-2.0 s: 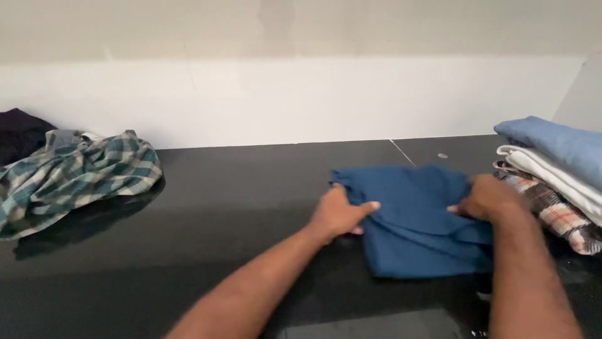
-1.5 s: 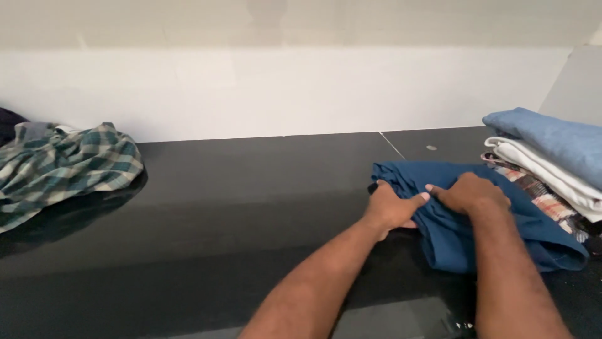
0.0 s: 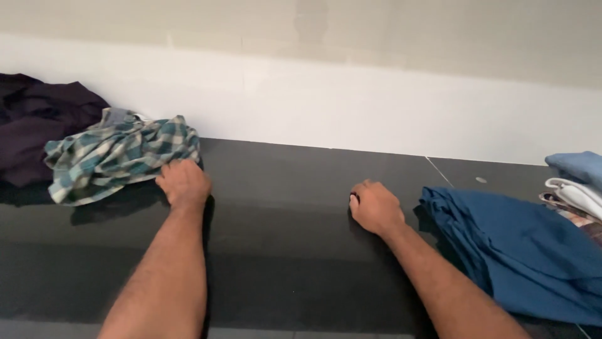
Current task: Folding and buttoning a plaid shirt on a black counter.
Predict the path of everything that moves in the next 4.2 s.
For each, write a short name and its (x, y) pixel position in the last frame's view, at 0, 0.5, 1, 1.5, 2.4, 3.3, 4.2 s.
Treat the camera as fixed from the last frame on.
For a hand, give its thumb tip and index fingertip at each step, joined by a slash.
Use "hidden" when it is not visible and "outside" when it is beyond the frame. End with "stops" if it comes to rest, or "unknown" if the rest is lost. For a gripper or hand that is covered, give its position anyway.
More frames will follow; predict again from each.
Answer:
green and cream plaid shirt: (122, 155) (249, 175) (300, 178) (307, 179) (319, 194) (323, 187) (333, 190)
left hand: (198, 174)/(189, 170) (314, 185)/(308, 175) (312, 183)/(302, 151) (288, 154)/(283, 156) (321, 179)/(329, 149) (277, 145)/(268, 132) (267, 148)/(282, 146)
right hand: (353, 197)/(355, 194) (348, 201)/(353, 183) (359, 206)/(348, 188) (378, 188)/(373, 171) (365, 181)/(364, 172) (380, 188)/(416, 154) (424, 151)/(401, 164)

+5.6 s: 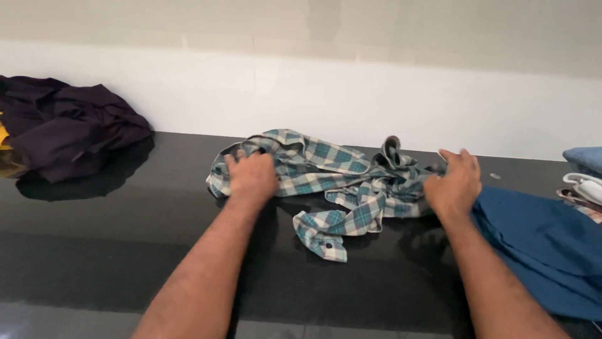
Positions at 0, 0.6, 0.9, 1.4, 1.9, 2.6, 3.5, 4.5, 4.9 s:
green and cream plaid shirt: (334, 184) (330, 184) (341, 177) (338, 179) (335, 176) (325, 191) (344, 181) (338, 196) (340, 201)
left hand: (271, 178)/(264, 169) (287, 183)/(282, 179) (237, 132)/(233, 134) (304, 200)/(305, 170) (266, 145)/(265, 142) (351, 185)/(339, 181) (272, 150)/(264, 160) (249, 132)/(237, 138) (313, 221)/(303, 219)
right hand: (439, 172)/(443, 151) (379, 199)/(374, 187) (446, 159)/(437, 153) (409, 171)/(431, 142) (330, 207)/(340, 188) (414, 144)/(397, 153) (445, 143)/(431, 151) (443, 150)/(441, 159) (394, 204)/(397, 215)

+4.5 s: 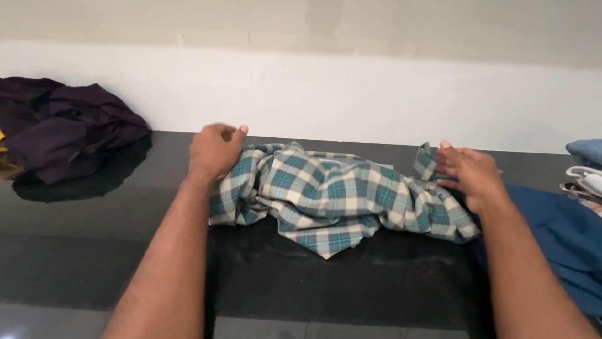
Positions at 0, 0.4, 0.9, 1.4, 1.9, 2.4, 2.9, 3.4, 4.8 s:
green and cream plaid shirt: (337, 194) (339, 198) (330, 173) (330, 164) (331, 181) (330, 186) (316, 182) (312, 174) (307, 180)
left hand: (247, 130)/(235, 137) (312, 219)/(302, 217) (301, 205)/(300, 172) (297, 147)/(297, 145) (292, 151)/(278, 148) (354, 239)/(360, 192) (293, 202)/(291, 188) (295, 169)/(291, 167) (346, 204)/(341, 207)
right hand: (443, 146)/(441, 155) (393, 201)/(397, 212) (375, 198)/(379, 182) (347, 196)/(370, 154) (386, 161)/(383, 163) (399, 159)/(391, 159) (379, 193)/(398, 181) (329, 217)/(356, 159) (417, 188)/(423, 197)

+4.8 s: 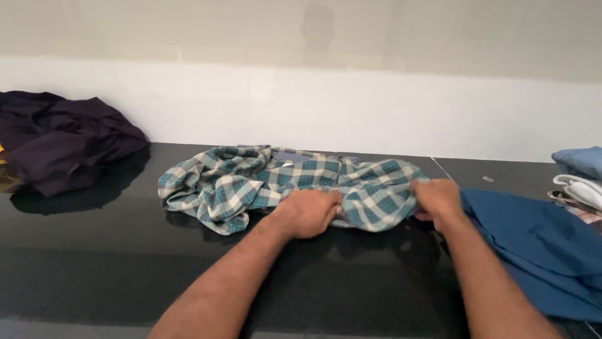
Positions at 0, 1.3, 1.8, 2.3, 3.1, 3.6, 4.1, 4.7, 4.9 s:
green and cream plaid shirt: (301, 184) (314, 225) (305, 220) (307, 222) (310, 218) (316, 213) (320, 219) (321, 226) (321, 226)
left hand: (339, 207)/(334, 210) (313, 183)/(313, 193) (279, 201)/(273, 184) (303, 208)/(289, 200) (201, 173)/(177, 172) (191, 150)/(168, 160) (183, 116)/(204, 105) (308, 147)/(314, 152) (318, 158)/(313, 149)
right hand: (409, 191)/(416, 200) (371, 194)/(379, 190) (378, 193)/(386, 166) (403, 166)/(402, 167) (333, 200)/(354, 179) (353, 200)/(363, 183) (353, 200)/(363, 184) (315, 191)/(317, 199) (330, 181)/(322, 185)

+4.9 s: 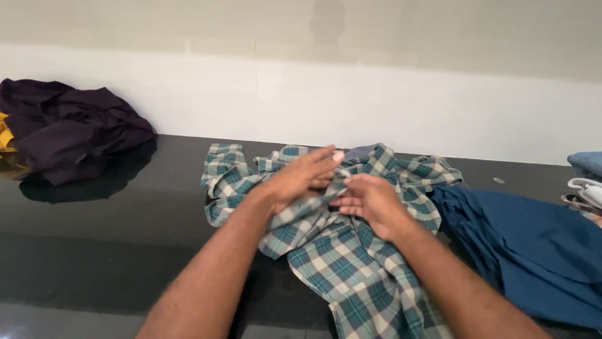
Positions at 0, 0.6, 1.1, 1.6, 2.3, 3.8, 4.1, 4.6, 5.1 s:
green and cream plaid shirt: (339, 226) (346, 217) (345, 222) (346, 219) (341, 220) (340, 222) (336, 222) (335, 208) (330, 206)
left hand: (341, 156)/(332, 148) (226, 168)/(234, 154) (240, 172)/(246, 152) (295, 189)/(263, 161) (290, 182)/(256, 150) (287, 183)/(279, 199) (265, 180)/(252, 178) (253, 156)/(236, 148) (248, 152)/(237, 160)
right hand: (348, 181)/(340, 185) (391, 161)/(378, 155) (382, 209)/(392, 218) (392, 178)/(390, 151) (312, 238)/(308, 205) (365, 185)/(358, 183) (354, 227)/(328, 212) (345, 216)/(329, 200) (355, 195)/(349, 191)

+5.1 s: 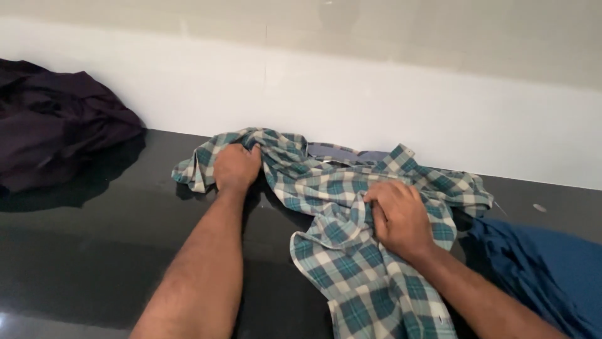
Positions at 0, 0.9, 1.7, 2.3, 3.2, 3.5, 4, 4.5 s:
green and cream plaid shirt: (346, 212) (345, 208) (337, 213) (338, 216) (333, 209) (337, 212) (340, 205) (345, 209)
left hand: (257, 147)/(245, 155) (277, 176)/(277, 172) (254, 150)/(256, 143) (276, 184)/(266, 150) (202, 181)/(192, 153) (218, 191)/(197, 194) (218, 172)/(201, 176) (219, 179)/(209, 164)
right hand: (377, 202)/(370, 197) (390, 181)/(397, 184) (346, 203)/(340, 208) (405, 209)/(436, 229) (433, 200)/(429, 214) (425, 220)/(429, 232) (450, 188)/(436, 196) (451, 202)/(447, 182)

